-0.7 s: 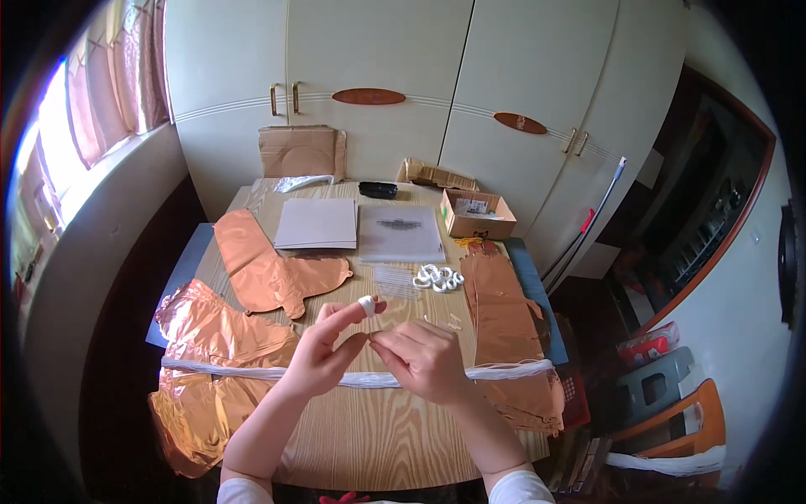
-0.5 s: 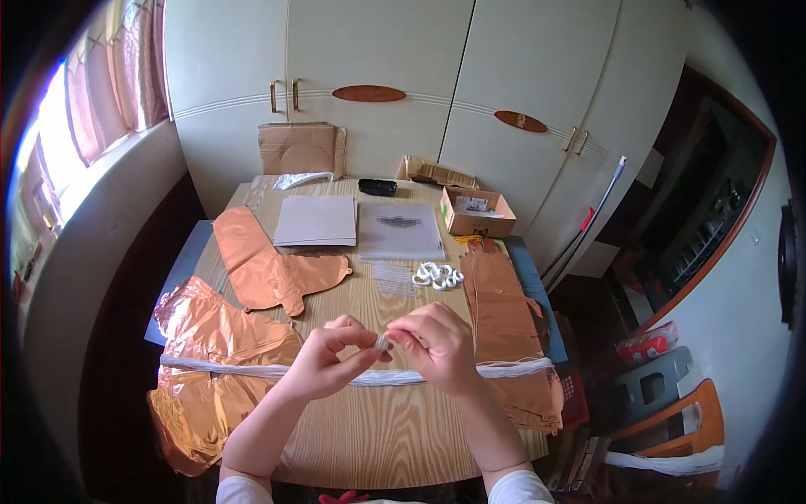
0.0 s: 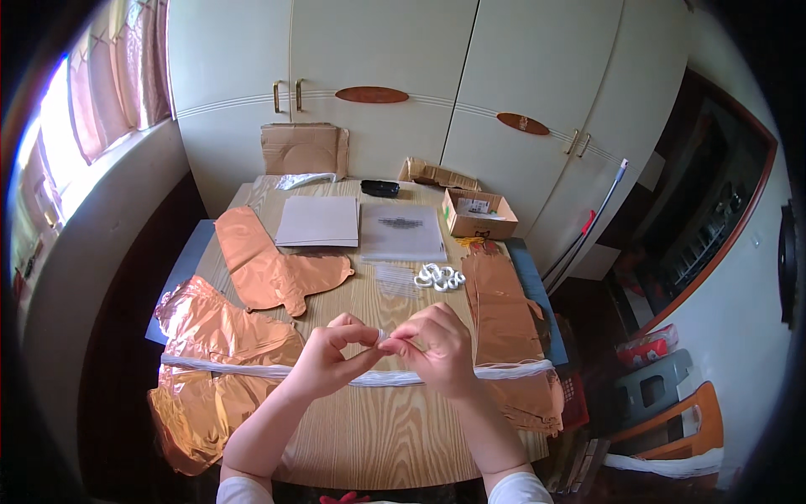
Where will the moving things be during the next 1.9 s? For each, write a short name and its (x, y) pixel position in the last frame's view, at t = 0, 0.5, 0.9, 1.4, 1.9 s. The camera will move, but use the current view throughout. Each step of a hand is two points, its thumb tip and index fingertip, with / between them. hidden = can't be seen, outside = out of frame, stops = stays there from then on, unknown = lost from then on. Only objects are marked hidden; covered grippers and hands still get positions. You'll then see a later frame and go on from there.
small white ribbon coil: (382, 338) (375, 332) (373, 332) (361, 338) (369, 333)
left hand: (379, 351)/(385, 339) (369, 337)/(379, 337) (374, 342)/(376, 338) (357, 350)/(359, 339) (369, 338)/(360, 313)
right hand: (386, 339)/(397, 332) (386, 334)/(381, 322) (384, 341)/(379, 328) (371, 346)/(375, 338) (382, 338)/(385, 328)

